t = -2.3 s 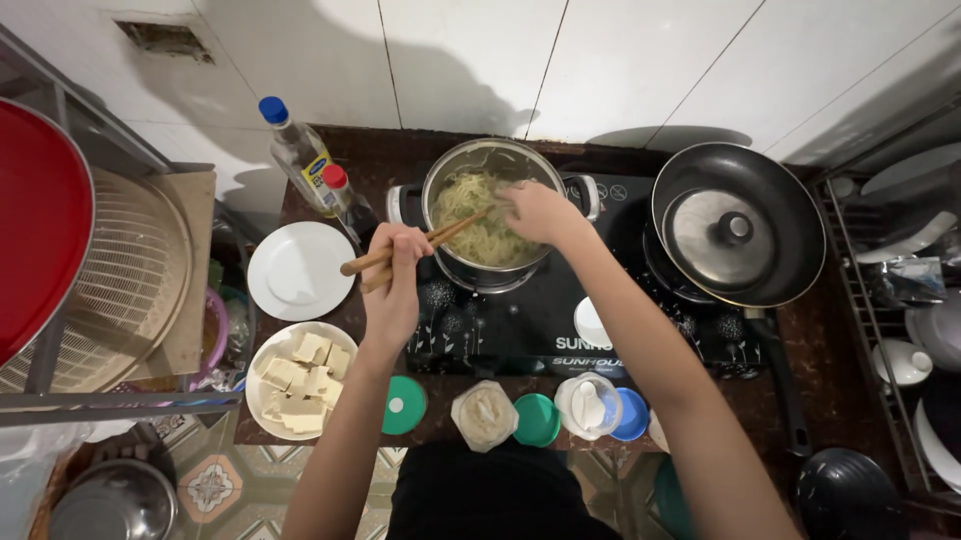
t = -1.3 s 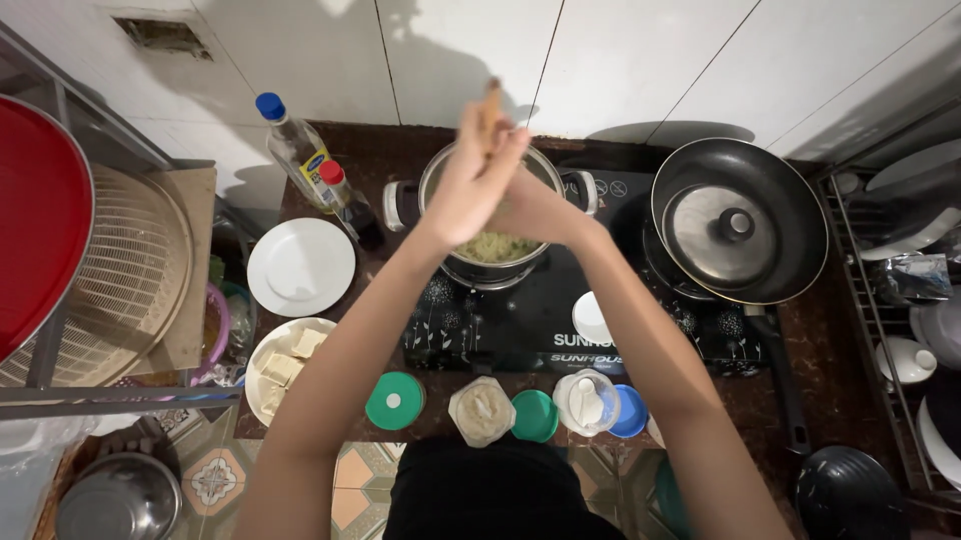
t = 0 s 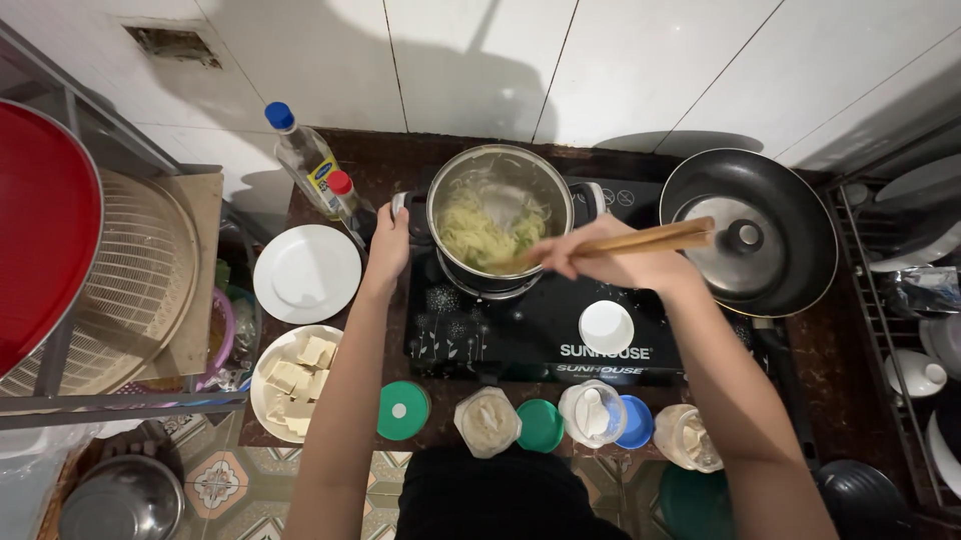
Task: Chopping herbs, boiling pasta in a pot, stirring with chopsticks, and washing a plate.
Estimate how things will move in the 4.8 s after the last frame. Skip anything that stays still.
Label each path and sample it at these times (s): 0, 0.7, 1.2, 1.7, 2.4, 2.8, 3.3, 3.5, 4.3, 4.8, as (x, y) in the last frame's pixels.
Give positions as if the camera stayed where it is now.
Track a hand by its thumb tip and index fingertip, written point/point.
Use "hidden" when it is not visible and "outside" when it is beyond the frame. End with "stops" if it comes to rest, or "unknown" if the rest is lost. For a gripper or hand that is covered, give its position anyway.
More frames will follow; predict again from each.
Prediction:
pair of long wooden chopsticks: (613, 246) (600, 235) (618, 207) (576, 224) (568, 233) (613, 218) (631, 220) (599, 254) (614, 232) (602, 237)
right hand: (565, 258)/(580, 270) (562, 245)/(571, 254) (560, 230)/(568, 237) (543, 223)/(549, 232) (532, 233)/(535, 242) (573, 232)/(588, 240) (566, 233)/(577, 246) (563, 258)/(578, 274) (568, 241)/(582, 251) (539, 237)/(558, 252)

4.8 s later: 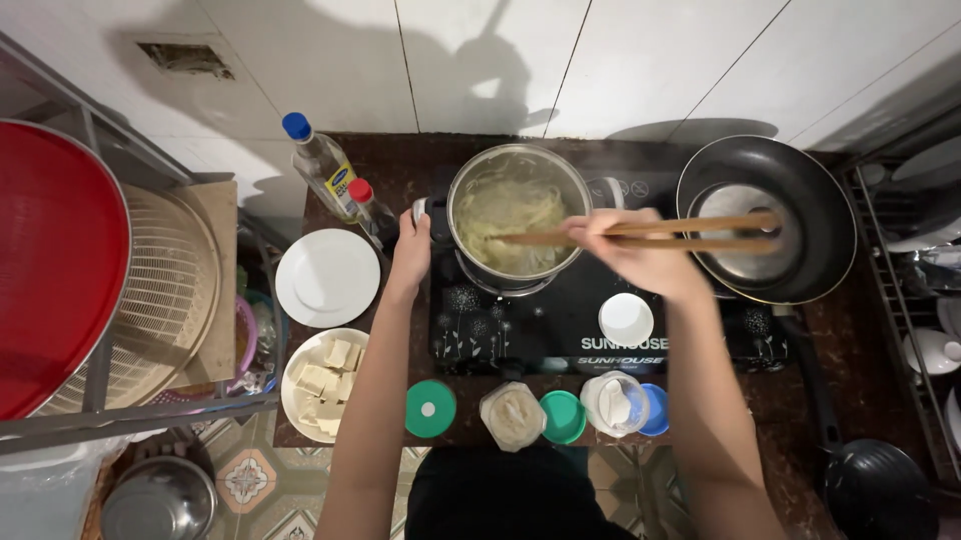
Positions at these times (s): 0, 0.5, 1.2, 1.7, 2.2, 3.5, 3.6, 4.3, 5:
pair of long wooden chopsticks: (637, 235) (639, 235) (620, 217) (631, 217) (651, 230) (604, 232) (648, 220) (630, 230) (626, 233)
right hand: (573, 238)/(592, 252) (585, 228)/(590, 236) (572, 216)/(577, 227) (585, 239)/(605, 248) (590, 239)/(603, 252) (566, 233)/(566, 237) (589, 236)/(605, 245) (583, 231)/(596, 244) (577, 233)/(588, 245)

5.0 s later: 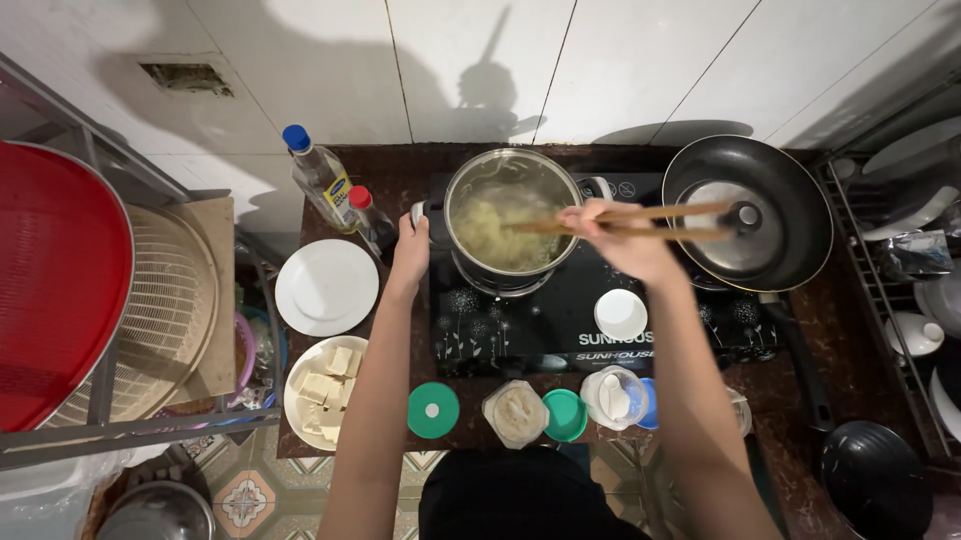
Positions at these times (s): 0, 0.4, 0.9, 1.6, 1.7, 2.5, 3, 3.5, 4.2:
pair of long wooden chopsticks: (619, 224) (621, 223) (631, 215) (646, 135) (642, 174) (623, 235) (598, 247) (633, 229) (628, 245)
right hand: (572, 226)/(583, 237) (575, 220)/(584, 232) (576, 223)/(605, 235) (597, 160)/(619, 172) (597, 190)/(615, 203) (571, 238)/(588, 253) (564, 233)/(554, 233) (576, 246)/(586, 252) (571, 247)/(571, 254)

